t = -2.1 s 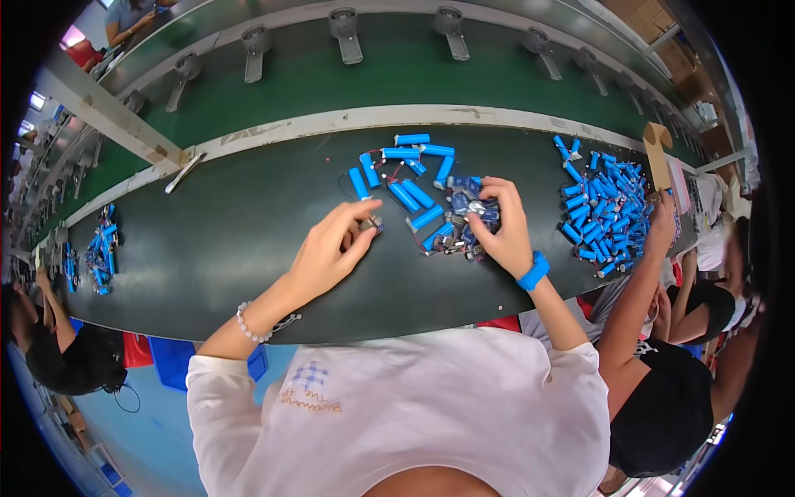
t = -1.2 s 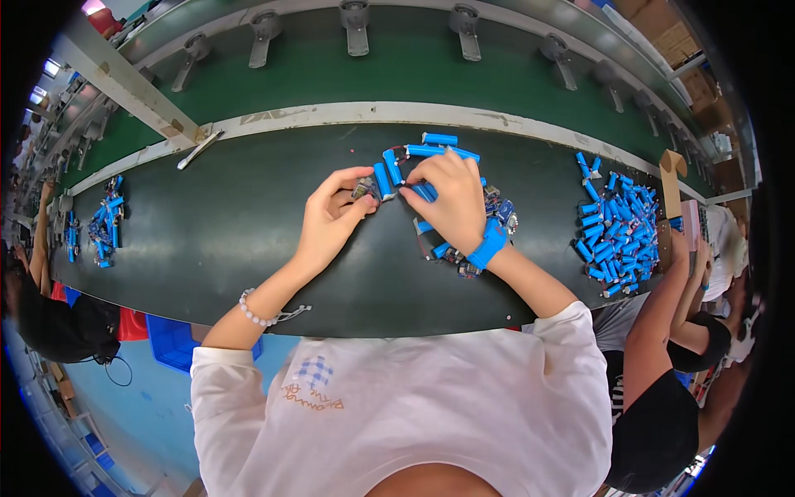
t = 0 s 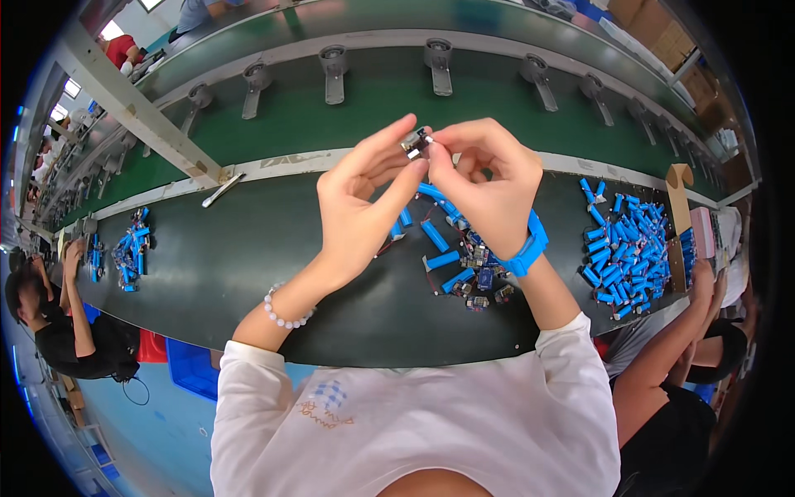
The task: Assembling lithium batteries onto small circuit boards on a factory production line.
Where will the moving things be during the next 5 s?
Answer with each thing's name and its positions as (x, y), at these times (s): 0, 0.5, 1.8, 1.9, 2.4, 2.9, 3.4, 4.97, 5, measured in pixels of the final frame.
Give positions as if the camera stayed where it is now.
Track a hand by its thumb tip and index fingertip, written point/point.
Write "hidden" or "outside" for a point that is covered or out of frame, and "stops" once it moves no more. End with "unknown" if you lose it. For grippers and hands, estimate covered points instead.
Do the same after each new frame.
small circuit board: (416, 142) (420, 150) (409, 166) (412, 148) (320, 94) (262, 125) stops
blue battery with wire lead: hidden hidden hidden hidden (310, 99) (244, 123) stops
blue battery with wire lead: (405, 216) (405, 216) (405, 216) (405, 216) (405, 216) (405, 208) (423, 199) hidden hidden
left hand: (421, 168)/(407, 113) (418, 175)/(413, 127) (406, 180)/(410, 146) (401, 160)/(408, 128) (316, 100)/(310, 86) (383, 239)/(392, 233) (462, 296)/(452, 286) (395, 198)/(391, 171) (396, 198)/(392, 170)
right hand: (437, 149)/(440, 140) (438, 155)/(445, 152) (424, 160)/(426, 159) (425, 151)/(424, 145) (466, 193)/(462, 186) (407, 184)/(403, 183) (422, 154)/(417, 161) (411, 187)/(414, 186) (409, 188)/(415, 188)

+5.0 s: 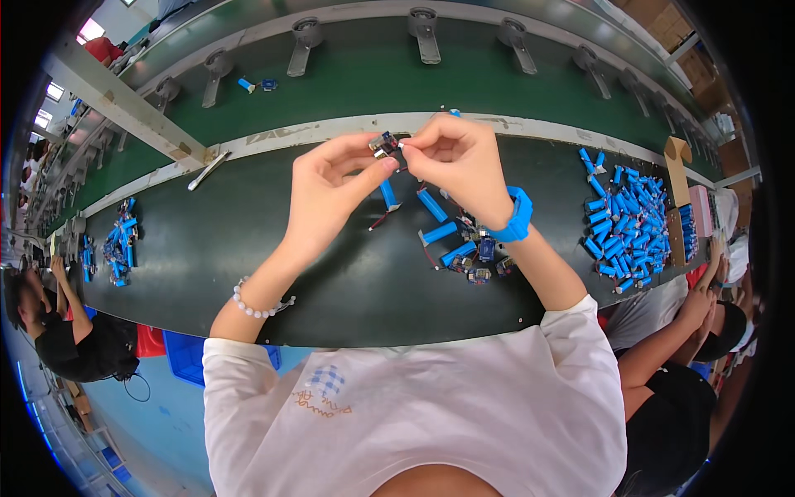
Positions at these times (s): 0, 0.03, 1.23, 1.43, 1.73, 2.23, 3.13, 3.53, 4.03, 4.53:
small circuit board: (385, 145) (385, 146) (392, 163) (392, 160) (394, 169) (321, 94) (335, 61) stops
blue battery with wire lead: hidden hidden hidden hidden hidden (353, 131) (303, 78) stops
small circuit board: hidden hidden hidden hidden hidden hidden hidden (499, 205) (437, 125) (429, 113)
blue battery with wire lead: (455, 113) (455, 113) (455, 113) (455, 113) (455, 113) (455, 113) (498, 83) (588, 87) (577, 154) (500, 142)
left hand: (390, 166)/(384, 138) (390, 166)/(385, 138) (388, 184)/(389, 158) (387, 184)/(384, 157) (383, 188)/(384, 163) (324, 103)/(322, 87) (468, 201)/(479, 193) (492, 208)/(491, 201) (441, 146)/(434, 110) (426, 141)/(417, 95)
right hand: (406, 154)/(409, 153) (404, 156)/(410, 155) (408, 165)/(415, 166) (404, 164)/(408, 167) (404, 171)/(409, 172) (457, 90)/(453, 81) (493, 64)/(485, 51) (590, 50)/(589, 26) (499, 104)/(478, 80) (439, 129)/(444, 121)

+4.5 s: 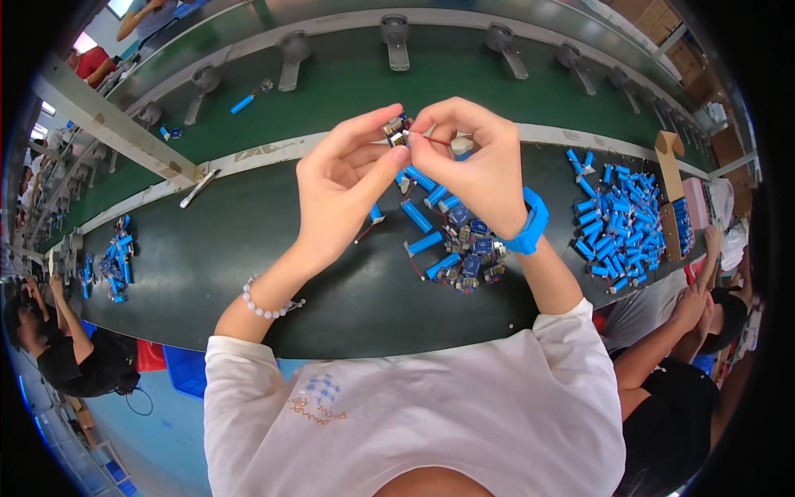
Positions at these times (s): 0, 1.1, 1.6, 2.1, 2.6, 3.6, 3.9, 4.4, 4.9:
small circuit board: (396, 129) (402, 145) (398, 154) (294, 73) (270, 88) (225, 121) stops
blue battery with wire lead: (465, 155) hidden hidden (317, 111) (243, 129) stops
small circuit board: hidden hidden hidden hidden hidden hidden (465, 244) (425, 145) (413, 124)
blue battery with wire lead: (451, 201) (451, 201) (451, 201) (451, 201) (448, 204) (489, 181) (517, 170) (499, 183) (481, 150)
left hand: (403, 154)/(393, 108) (393, 174)/(394, 137) (392, 182)/(394, 146) (293, 78)/(289, 60) (268, 101)/(259, 84) (450, 243)/(457, 230) (469, 251)/(472, 224) (426, 160)/(434, 113) (421, 155)/(409, 107)
right hand: (416, 141)/(421, 133) (414, 150)/(416, 148) (414, 157)/(415, 151) (477, 125)/(470, 111) (459, 224)/(449, 219) (498, 152)/(492, 144) (506, 134)/(501, 125) (447, 149)/(453, 150) (439, 142)/(440, 140)

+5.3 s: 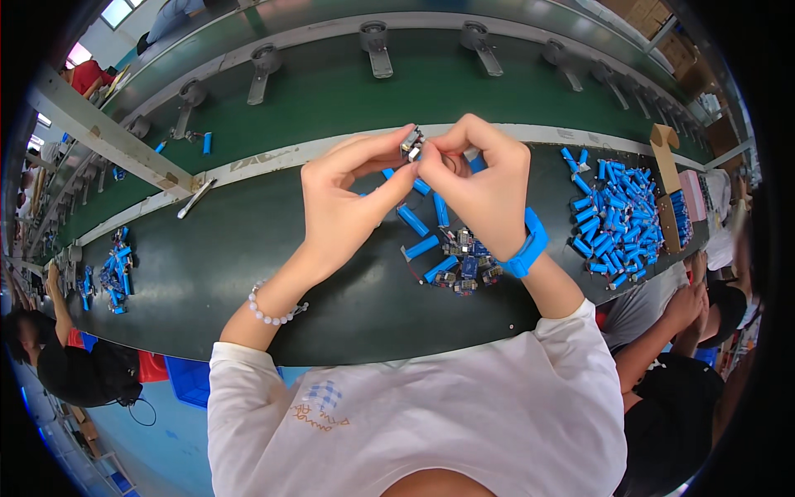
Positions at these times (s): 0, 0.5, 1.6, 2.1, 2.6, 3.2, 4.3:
small circuit board: (412, 144) (398, 162) (275, 93) (204, 118) stops
blue battery with wire lead: (477, 164) (456, 171) (285, 119) (205, 140) stops
small circuit board: hidden hidden hidden hidden hidden (443, 189) (392, 148)
blue battery with wire lead: (441, 210) (441, 210) (441, 210) (438, 208) (456, 221) (496, 177) (450, 165)
left hand: (411, 173)/(410, 130) (400, 180)/(402, 149) (278, 100)/(276, 84) (317, 118)/(321, 96) (428, 248)/(436, 239) (438, 199)/(436, 188) (399, 158)/(392, 120)
right hand: (429, 148)/(438, 153) (416, 163)/(419, 163) (485, 184)/(476, 177) (461, 227)/(452, 220) (462, 200)/(460, 199) (498, 114)/(482, 97) (418, 155)/(430, 162)

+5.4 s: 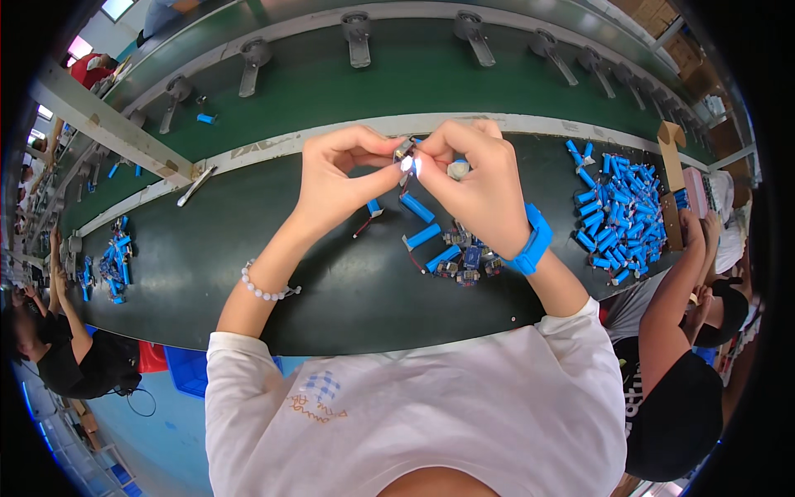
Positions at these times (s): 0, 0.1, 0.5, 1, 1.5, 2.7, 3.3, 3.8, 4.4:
small circuit board: (405, 150) (405, 151) (395, 133) (247, 79) hidden (197, 106) stops
blue battery with wire lead: (458, 168) (457, 169) (453, 145) (264, 110) hidden (202, 124) stops
small circuit board: hidden hidden hidden hidden hidden (429, 305) (345, 114) (346, 107) (369, 121)
blue battery with wire lead: (392, 161) (392, 161) (392, 161) (392, 161) (392, 161) (387, 160) (401, 121) (400, 165) hidden
left hand: (397, 169)/(400, 149) (398, 167)/(399, 147) (383, 143)/(386, 119) (240, 95)/(236, 83) (323, 119)/(344, 104) (422, 316)/(438, 300) (352, 134)/(354, 94) (359, 123)/(353, 87) (372, 141)/(366, 100)
right hand: (419, 161)/(428, 161) (421, 162)/(430, 161) (418, 149)/(421, 136) (474, 206)/(467, 200) (421, 162)/(424, 160) (403, 147)/(395, 138) (409, 85)/(386, 73) (392, 114)/(380, 113) (390, 129)/(404, 134)

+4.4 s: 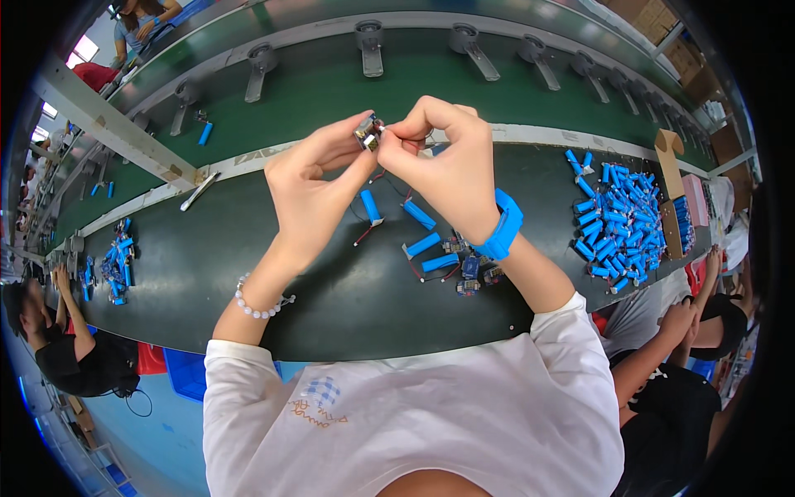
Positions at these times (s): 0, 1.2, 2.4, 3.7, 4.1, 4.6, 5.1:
small circuit board: (370, 132) (367, 121) (226, 99) stops
blue battery with wire lead: hidden (398, 161) (204, 110) stops
blue battery with wire lead: (422, 245) (422, 245) (423, 242) (455, 144) (456, 139) (445, 163) hidden
blue battery with wire lead: (440, 262) (440, 262) hidden (418, 186) (384, 235) stops
left hand: (373, 151)/(366, 111) (368, 142)/(369, 108) (356, 128)/(373, 109) (385, 132)/(394, 90) (378, 130)/(390, 89) (374, 129)/(387, 93) (372, 131)/(388, 93)
right hand: (390, 140)/(404, 145) (399, 133)/(397, 117) (425, 280)/(416, 277) (416, 130)/(417, 128) (415, 122)/(418, 125) (436, 110)/(415, 119) (413, 126)/(421, 129)

